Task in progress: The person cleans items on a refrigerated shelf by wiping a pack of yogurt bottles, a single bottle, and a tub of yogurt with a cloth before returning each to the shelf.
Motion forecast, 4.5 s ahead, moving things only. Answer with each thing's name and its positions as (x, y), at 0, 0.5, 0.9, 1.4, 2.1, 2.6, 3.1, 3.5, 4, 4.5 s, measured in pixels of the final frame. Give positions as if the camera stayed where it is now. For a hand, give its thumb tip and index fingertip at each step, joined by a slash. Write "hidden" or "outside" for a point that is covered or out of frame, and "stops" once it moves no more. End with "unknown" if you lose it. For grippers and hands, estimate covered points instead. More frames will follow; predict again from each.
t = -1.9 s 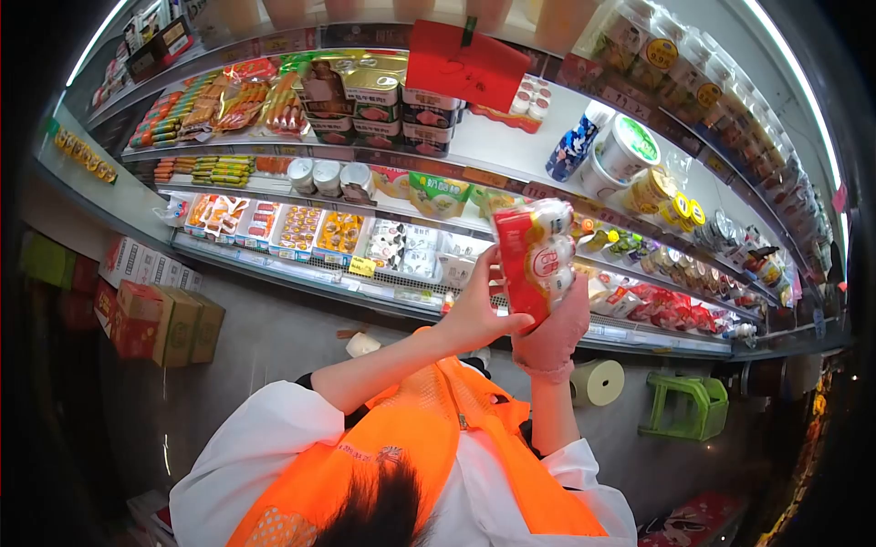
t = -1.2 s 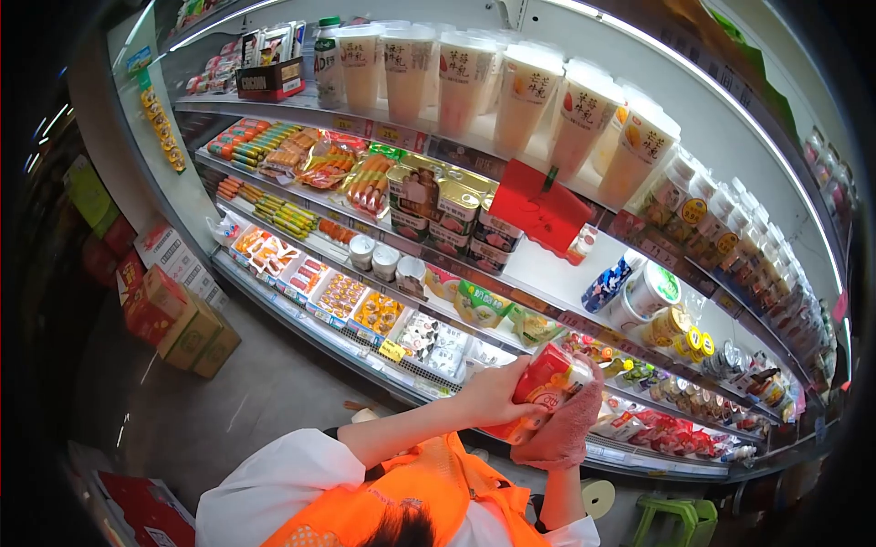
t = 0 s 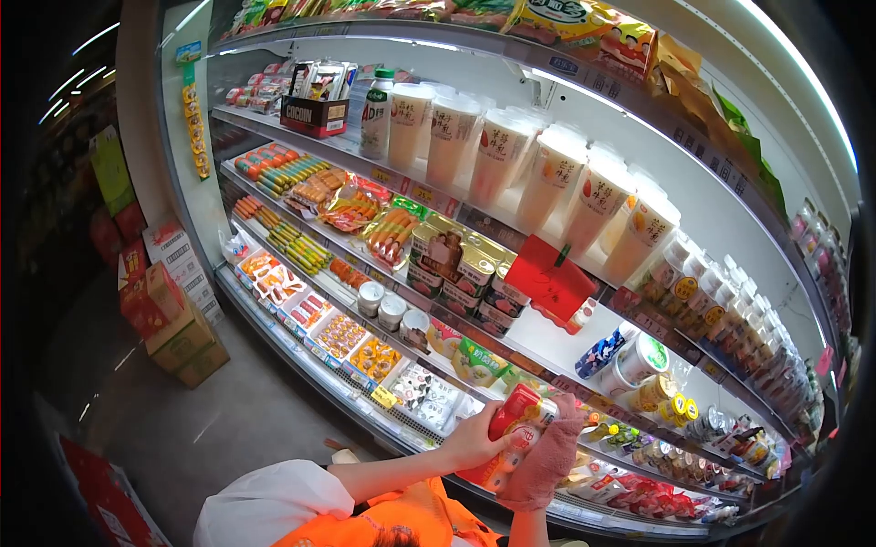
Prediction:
red-wrapped yogurt bottle pack: (512, 436) (508, 428) (505, 411) (504, 400) (519, 390) (520, 420) (506, 394) (528, 422) (519, 447) (513, 447)
pink cloth: (543, 461) (537, 458) (539, 463) (537, 474) (560, 458) (566, 454) (524, 475) (538, 475) (564, 469) (545, 462)
left hand: (520, 436)/(503, 403) (517, 432)/(500, 394) (506, 415)/(493, 378) (506, 396)/(489, 365) (518, 389)/(508, 362) (521, 418)/(509, 376) (493, 384)/(485, 360) (524, 418)/(523, 386) (522, 458)/(527, 420) (518, 467)/(532, 429)
right hand: (551, 422)/(562, 401) (522, 431)/(544, 417) (532, 437)/(564, 409) (536, 453)/(551, 431) (584, 429)/(591, 428) (561, 416)/(579, 409) (507, 458)/(528, 434) (520, 444)/(553, 422) (545, 446)/(568, 412) (532, 431)/(549, 409)

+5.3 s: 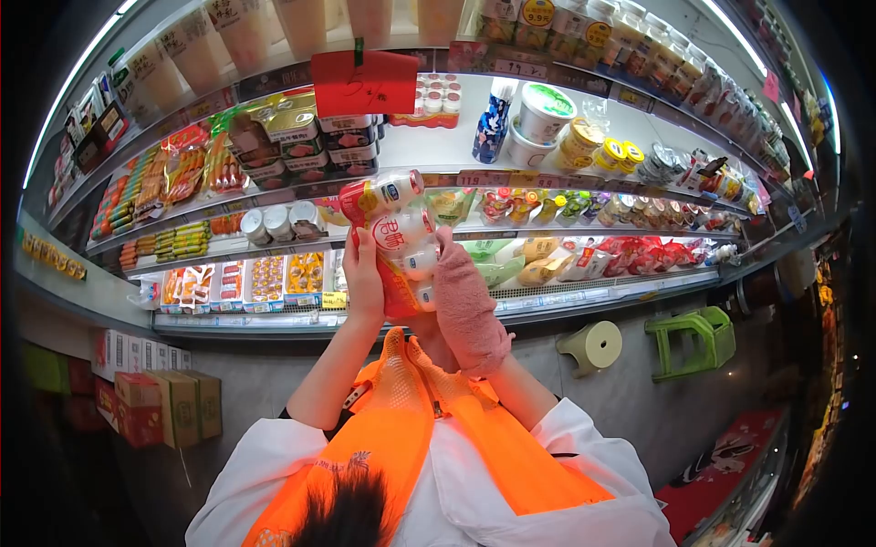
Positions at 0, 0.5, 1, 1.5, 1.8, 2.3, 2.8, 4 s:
red-wrapped yogurt bottle pack: (396, 243) (379, 236) (402, 272) (433, 286) (428, 274) (359, 246) (387, 272) (357, 242)
pink cloth: (467, 306) (433, 290) (461, 270) (487, 273) (484, 266) (446, 311) (447, 286) (437, 318)
left hand: (361, 226)/(376, 222) (371, 227)/(398, 222) (345, 242)/(410, 243) (416, 252)/(436, 267) (429, 252)/(414, 230) (306, 226)/(329, 212) (364, 228)/(373, 221) (289, 247)/(309, 215)
right hand: (423, 272)/(433, 242) (405, 280)/(411, 247) (426, 231)/(431, 225) (470, 213)/(449, 224) (454, 221)/(454, 217) (405, 301)/(410, 260) (417, 258)/(417, 233) (374, 317)/(401, 259)

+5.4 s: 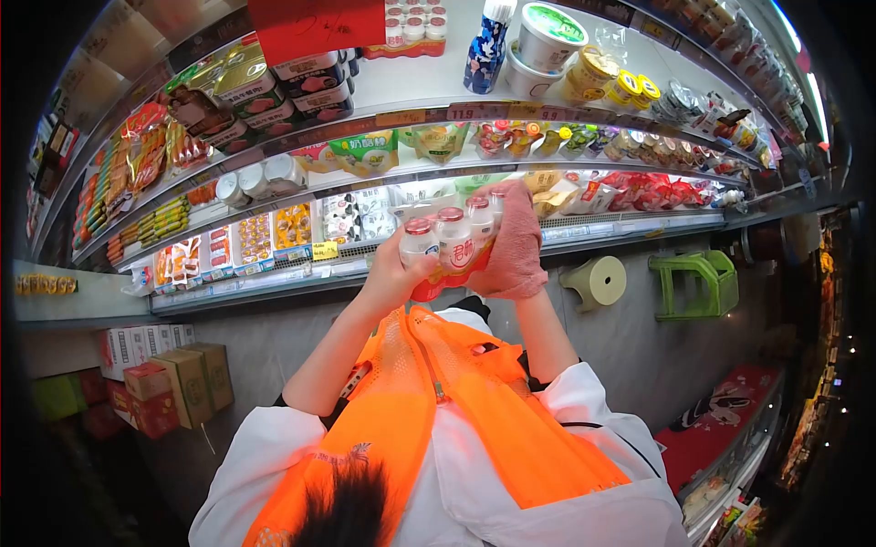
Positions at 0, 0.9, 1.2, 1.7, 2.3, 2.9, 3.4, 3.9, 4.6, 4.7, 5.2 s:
red-wrapped yogurt bottle pack: (453, 242) (433, 264) (438, 261) (447, 240) (443, 247) stops
red-wrapped yogurt bottle pack: (409, 36) (409, 36) (409, 36) (409, 36) (409, 36) (415, 54) (487, 126) (599, 227) (661, 241) (657, 242) (637, 251)
pink cloth: (513, 249) (550, 262) (564, 263) (608, 257) (634, 298) (576, 290) (594, 232) (644, 245) (705, 252) (697, 252) (675, 262)
left hand: (435, 257)/(433, 222) (432, 238)/(431, 242) (429, 242)/(417, 241) (464, 226)/(461, 209) (409, 49)/(401, 21) (399, 57)/(401, 46) (463, 138)/(459, 107) (630, 196)/(613, 168) (648, 260)/(632, 221) (657, 258)/(636, 224) (647, 264)/(633, 240)
right hand: (474, 232)/(490, 199) (548, 264)/(537, 244) (559, 256)/(545, 249) (594, 250)/(589, 236) (619, 282)/(622, 275) (561, 274)/(569, 277) (595, 212)/(604, 180) (612, 226)/(631, 181) (681, 234)/(701, 202) (685, 221)/(686, 206) (656, 246)/(667, 227)

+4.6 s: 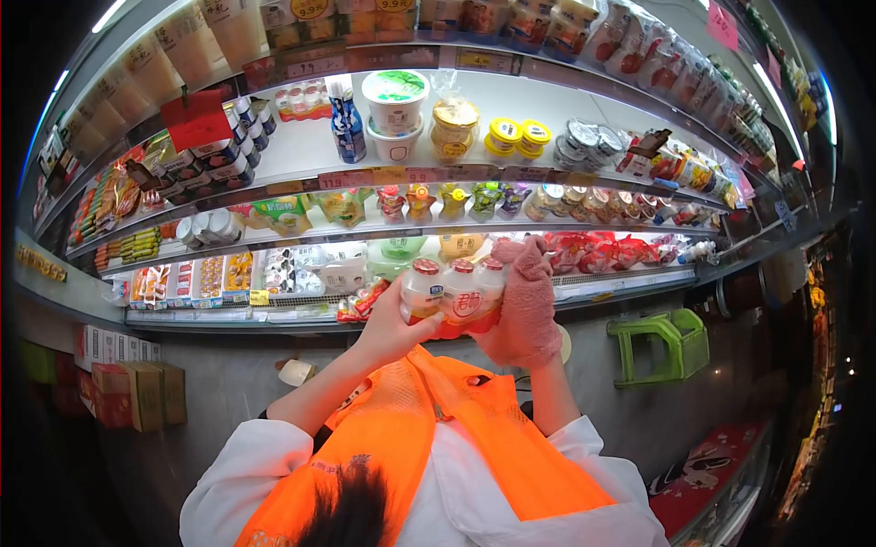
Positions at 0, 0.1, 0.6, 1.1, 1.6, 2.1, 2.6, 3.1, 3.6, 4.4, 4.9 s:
red-wrapped yogurt bottle pack: (461, 295) (460, 297) (449, 309) (433, 318) (304, 329) (256, 380) (272, 472) (267, 543) outside outside (178, 533)
pink cloth: (524, 306) (529, 308) (492, 321) (484, 342) (351, 347) (298, 409) (315, 506) outside outside outside outside
left hand: (439, 318)/(427, 275) (444, 315)/(431, 278) (456, 323)/(446, 297) (438, 330)/(430, 307) (311, 338)/(308, 312) (253, 389)/(253, 362) (274, 484)/(261, 451) outside/(254, 526) outside/(198, 545) outside/(218, 540) (188, 538)/(178, 511)
right hand: (483, 286)/(514, 244) (500, 270)/(513, 253) (453, 302)/(470, 279) (447, 322)/(455, 296) (316, 325)/(321, 305) (276, 377)/(275, 363) (279, 474)/(284, 463) (268, 543)/(272, 534) (222, 543)/(211, 541) outside outside

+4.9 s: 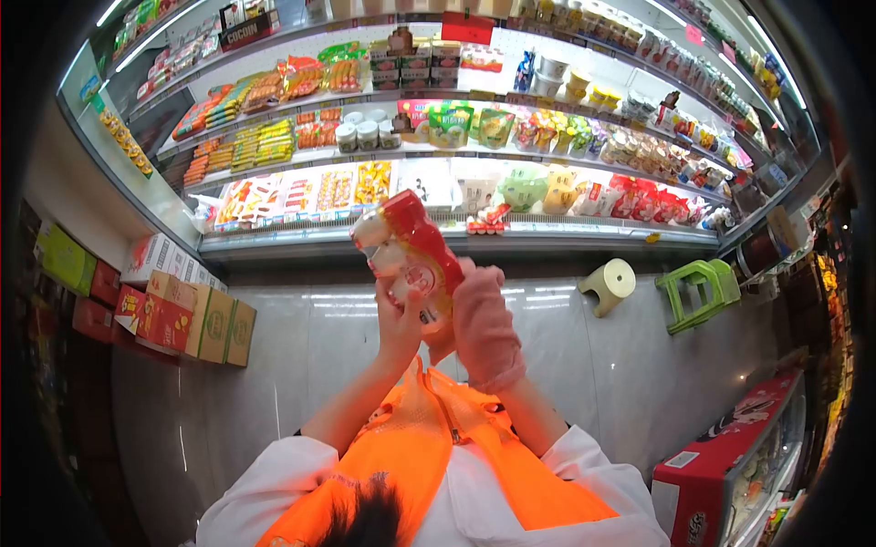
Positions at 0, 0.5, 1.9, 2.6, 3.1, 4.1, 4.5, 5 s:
red-wrapped yogurt bottle pack: (413, 265) (448, 307) (445, 296) (475, 315) (425, 310) (285, 376) (281, 439) (304, 339)
pink cloth: (482, 325) (498, 329) (513, 343) (511, 345) (465, 331) (351, 381) (358, 417) (355, 349)
left hand: (414, 288)/(395, 267) (445, 341)/(432, 315) (461, 309)/(380, 276) (483, 322)/(451, 263) (437, 305)/(391, 257) (298, 383)/(232, 385) (269, 449)/(234, 476) (323, 347)/(246, 346)
right hand: (451, 309)/(454, 278) (445, 310)/(450, 269) (451, 355)/(491, 302) (535, 280)/(504, 280) (485, 273)/(437, 257) (283, 357)/(272, 344) (338, 446)/(284, 408) (295, 327)/(303, 287)

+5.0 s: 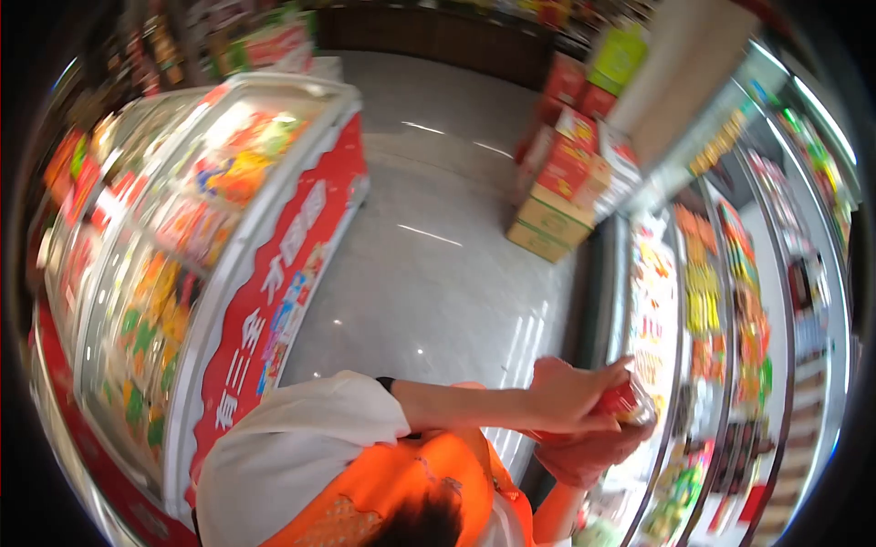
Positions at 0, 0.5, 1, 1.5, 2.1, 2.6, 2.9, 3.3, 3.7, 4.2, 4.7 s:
red-wrapped yogurt bottle pack: (613, 406) (572, 470) (629, 491) outside outside outside outside outside outside outside outside
pink cloth: (586, 443) (602, 496) (587, 531) outside outside outside outside outside outside outside outside
left hand: (607, 427)/(628, 353) (588, 487)/(634, 445) (658, 461)/(665, 449) (643, 534)/(641, 531) outside outside outside outside outside outside outside
right hand: (626, 402)/(645, 407) (614, 465)/(618, 465) (602, 497)/(634, 514) outside outside outside outside outside outside outside outside

